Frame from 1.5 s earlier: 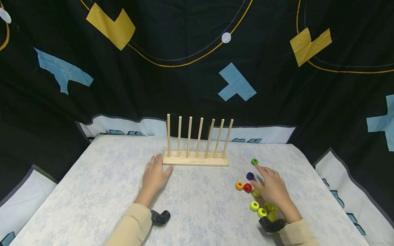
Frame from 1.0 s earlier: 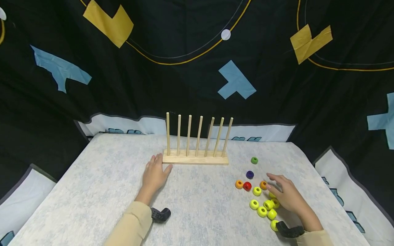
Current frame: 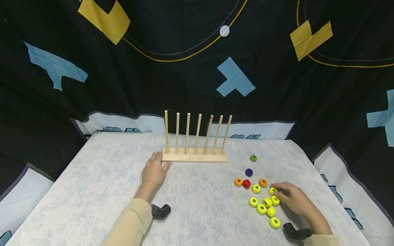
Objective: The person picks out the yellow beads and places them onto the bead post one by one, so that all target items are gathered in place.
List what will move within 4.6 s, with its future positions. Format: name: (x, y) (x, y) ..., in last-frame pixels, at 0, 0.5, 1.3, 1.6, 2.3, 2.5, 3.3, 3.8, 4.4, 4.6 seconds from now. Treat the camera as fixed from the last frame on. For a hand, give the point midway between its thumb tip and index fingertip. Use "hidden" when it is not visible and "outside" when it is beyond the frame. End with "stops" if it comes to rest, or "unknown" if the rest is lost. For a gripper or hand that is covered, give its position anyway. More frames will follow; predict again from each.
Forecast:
yellow bead: (273, 191) (274, 191) (275, 187) (271, 179) (237, 162) (228, 158) (193, 135) (183, 118) (173, 110) (169, 109)
right hand: (264, 189) (266, 188) (267, 186) (263, 178) (231, 162) (221, 159) (189, 136) (179, 119) (170, 111) (165, 109)

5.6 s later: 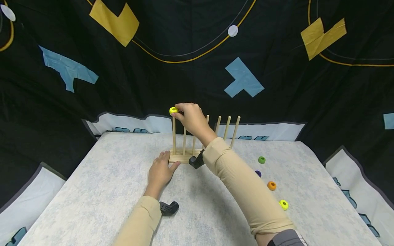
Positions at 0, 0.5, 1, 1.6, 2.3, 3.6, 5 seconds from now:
yellow bead: (174, 111) (174, 114) (174, 152) stops
right hand: (169, 111) (169, 114) (170, 114) (173, 115) (172, 148) (226, 150) (256, 185)

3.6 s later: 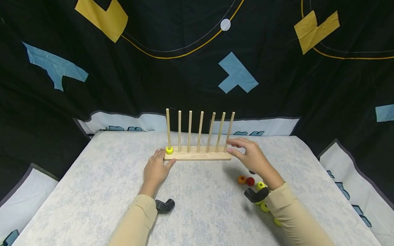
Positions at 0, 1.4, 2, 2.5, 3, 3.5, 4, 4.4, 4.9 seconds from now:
yellow bead: (261, 185) (261, 185) (260, 186) (259, 184) (251, 171) (233, 163) (216, 156) (205, 148) (198, 133)
right hand: (221, 146) (252, 181) (252, 185) (252, 183) (244, 171) (226, 163) (210, 156) (199, 148) (193, 133)

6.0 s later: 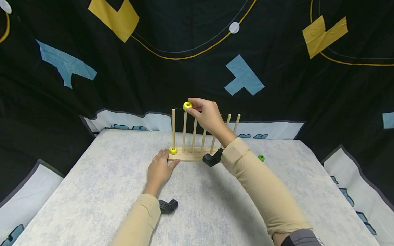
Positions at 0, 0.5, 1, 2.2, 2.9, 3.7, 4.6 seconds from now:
yellow bead: (188, 106) (177, 107) (173, 107) (174, 147) stops
right hand: (182, 105) (172, 107) (168, 106) (172, 109) (178, 127) (211, 137) (255, 153)

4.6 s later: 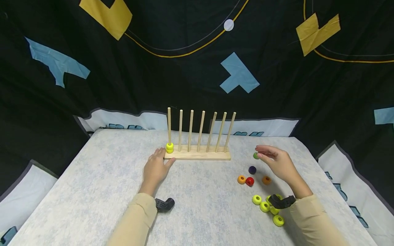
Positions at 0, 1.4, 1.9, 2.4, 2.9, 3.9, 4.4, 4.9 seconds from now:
yellow bead: (257, 200) (256, 199) (256, 196) (254, 181) (245, 170) (216, 152) (206, 136) (202, 121)
right hand: (251, 151) (248, 197) (248, 195) (246, 180) (237, 170) (209, 151) (200, 136) (196, 122)

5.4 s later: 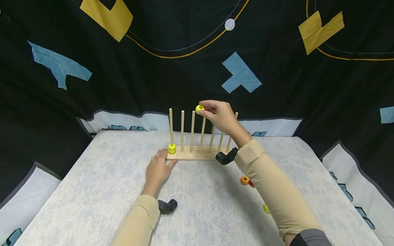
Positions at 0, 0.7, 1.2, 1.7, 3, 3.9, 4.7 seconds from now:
yellow bead: (199, 109) (182, 105) (172, 106) (170, 109) (171, 143) stops
right hand: (194, 109) (178, 105) (166, 106) (164, 108) (175, 119) (193, 155) (229, 159)

